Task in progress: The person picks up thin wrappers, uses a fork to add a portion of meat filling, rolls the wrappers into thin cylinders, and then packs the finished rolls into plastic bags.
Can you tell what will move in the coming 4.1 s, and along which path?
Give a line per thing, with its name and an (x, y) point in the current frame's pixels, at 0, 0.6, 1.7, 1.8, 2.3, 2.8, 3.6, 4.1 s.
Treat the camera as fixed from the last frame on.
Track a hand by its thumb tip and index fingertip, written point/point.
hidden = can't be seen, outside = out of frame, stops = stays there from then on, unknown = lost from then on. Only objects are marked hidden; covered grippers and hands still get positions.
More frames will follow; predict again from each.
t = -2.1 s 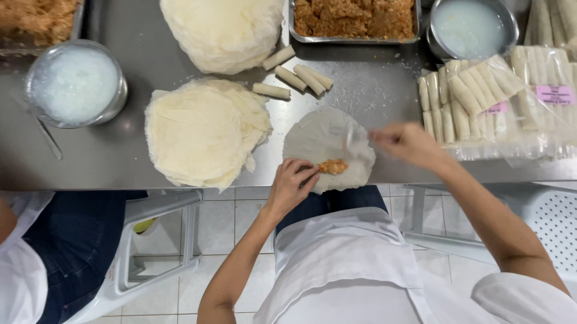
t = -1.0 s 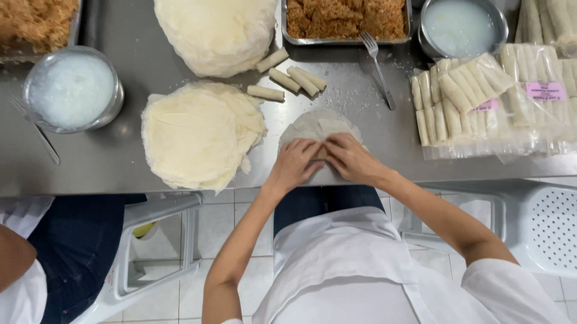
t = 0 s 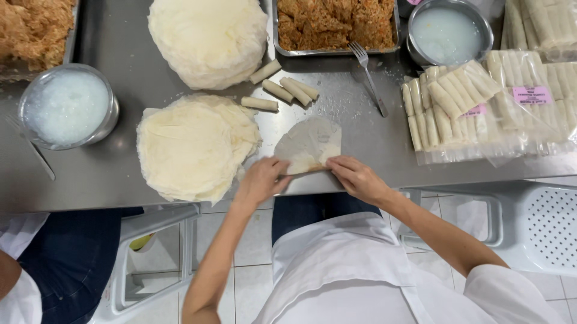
spring roll wrapper with filling: (309, 148) (321, 152) (321, 150) (321, 151) (322, 143) (320, 136) (319, 127) (319, 146)
left hand: (290, 179)/(289, 164) (324, 187)/(323, 165) (320, 179)/(332, 167) (319, 179)/(330, 169) (314, 160)/(313, 154) (320, 148)/(318, 141) (312, 130)/(316, 124) (314, 153)/(316, 143)
right hand: (336, 171)/(326, 163) (413, 31)/(427, 60) (311, 134)/(302, 118) (324, 138)/(312, 126) (334, 163)/(329, 158) (328, 147)/(322, 141) (326, 125)/(320, 121) (328, 148)/(324, 142)

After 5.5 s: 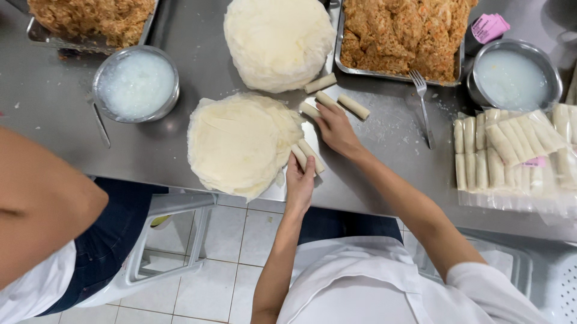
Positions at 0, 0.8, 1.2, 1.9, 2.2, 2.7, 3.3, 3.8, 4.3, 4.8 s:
spring roll wrapper with filling: (299, 158) (299, 157) (295, 158) (309, 158) (302, 183) (300, 175) (290, 175) (317, 176) hidden hidden
spring roll: (311, 156) (307, 152) (302, 153) (316, 154) (306, 175) (306, 168) (295, 169) (323, 170) hidden hidden
spring roll: (310, 111) (316, 149) (313, 148) (323, 151) (309, 167) (311, 162) (300, 162) (332, 164) hidden hidden
spring roll: (328, 102) (325, 100) (325, 136) (330, 146) (312, 159) (316, 154) (305, 155) (343, 161) hidden hidden
spring roll: (353, 107) (353, 107) (353, 107) (353, 107) (353, 107) (322, 146) (311, 148) (349, 155) hidden hidden
spring roll: (320, 83) (320, 83) (320, 83) (320, 83) (320, 83) (320, 83) (318, 99) (356, 147) hidden hidden
clear plastic bag of rolls: (526, 138) (526, 138) (526, 138) (526, 138) (526, 138) (526, 138) (526, 138) (526, 138) (526, 138) (542, 145)
left hand: (312, 154)/(293, 143) (318, 153)/(289, 142) (318, 152)/(286, 144) (308, 146)/(297, 142) (301, 155)/(303, 151) (315, 146)/(309, 142) (300, 147)/(297, 145) (340, 149)/(336, 144) (388, 169)/(378, 140) outside
right hand: (314, 118)/(314, 103) (329, 108)/(330, 91) (330, 144)/(325, 132) (317, 168)/(330, 133) (329, 126)/(331, 110) (322, 142)/(312, 133) (316, 108)/(320, 98) (358, 145)/(352, 131) (419, 183)/(442, 156) (452, 213)/(456, 204)

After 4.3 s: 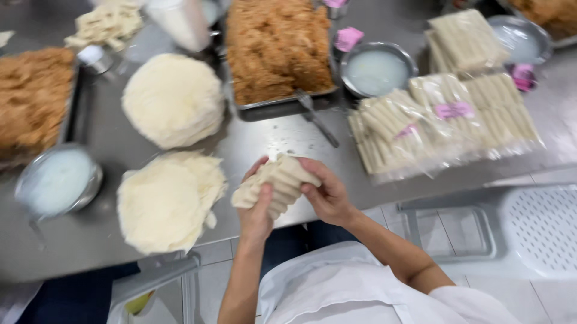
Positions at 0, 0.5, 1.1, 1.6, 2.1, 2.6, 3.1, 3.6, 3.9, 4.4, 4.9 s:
clear plastic bag of rolls: (393, 117) (405, 118) (323, 155) (256, 159) (262, 157) (268, 162) (266, 165) (265, 163) (266, 160) (266, 162) (265, 156)
left hand: (267, 182)/(261, 160) (473, 163)/(461, 132) (299, 103)/(290, 110) (282, 190)/(273, 176) (244, 157)/(236, 144) (248, 166)/(244, 152) (289, 197)/(274, 186) (306, 184)/(303, 168) (299, 172)/(292, 160) (302, 174)/(301, 171) (306, 175)/(303, 166)
right hand: (306, 184)/(311, 155) (357, 198)/(356, 190) (367, 227)/(363, 190) (326, 216)/(318, 191) (307, 198)/(318, 172) (288, 186)/(301, 160) (314, 184)/(322, 163) (309, 174)/(306, 171) (309, 177)/(307, 177) (365, 34)/(365, 32) (343, 30)/(352, 36)

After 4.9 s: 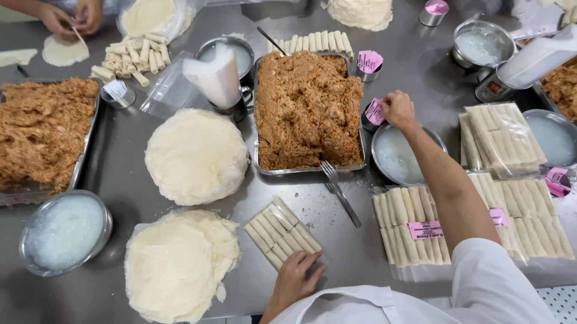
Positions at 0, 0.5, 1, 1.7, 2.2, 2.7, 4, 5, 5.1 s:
clear plastic bag of rolls: (284, 237) (276, 235) (276, 235) (286, 239) (282, 233) (288, 238) (479, 209) (482, 227) (482, 227)
pink paper label: (375, 112) (335, 169) (326, 242) (303, 255) (295, 234) (291, 241) (496, 215) (484, 223) (484, 223)
left hand: (324, 266)/(322, 253) (328, 209)/(321, 195) (324, 252)/(316, 226) (314, 276)/(317, 272) (310, 270)/(295, 236) (282, 256)/(283, 230) (521, 251)/(511, 217) (528, 184)/(478, 163) (526, 190)/(475, 175)
right hand: (374, 100)/(382, 106) (340, 181)/(339, 176) (327, 247)/(327, 242) (311, 259)/(309, 274) (292, 238)/(290, 244) (314, 250)/(309, 241) (450, 154)/(451, 173) (569, 247)/(551, 256) (520, 267)/(500, 271)

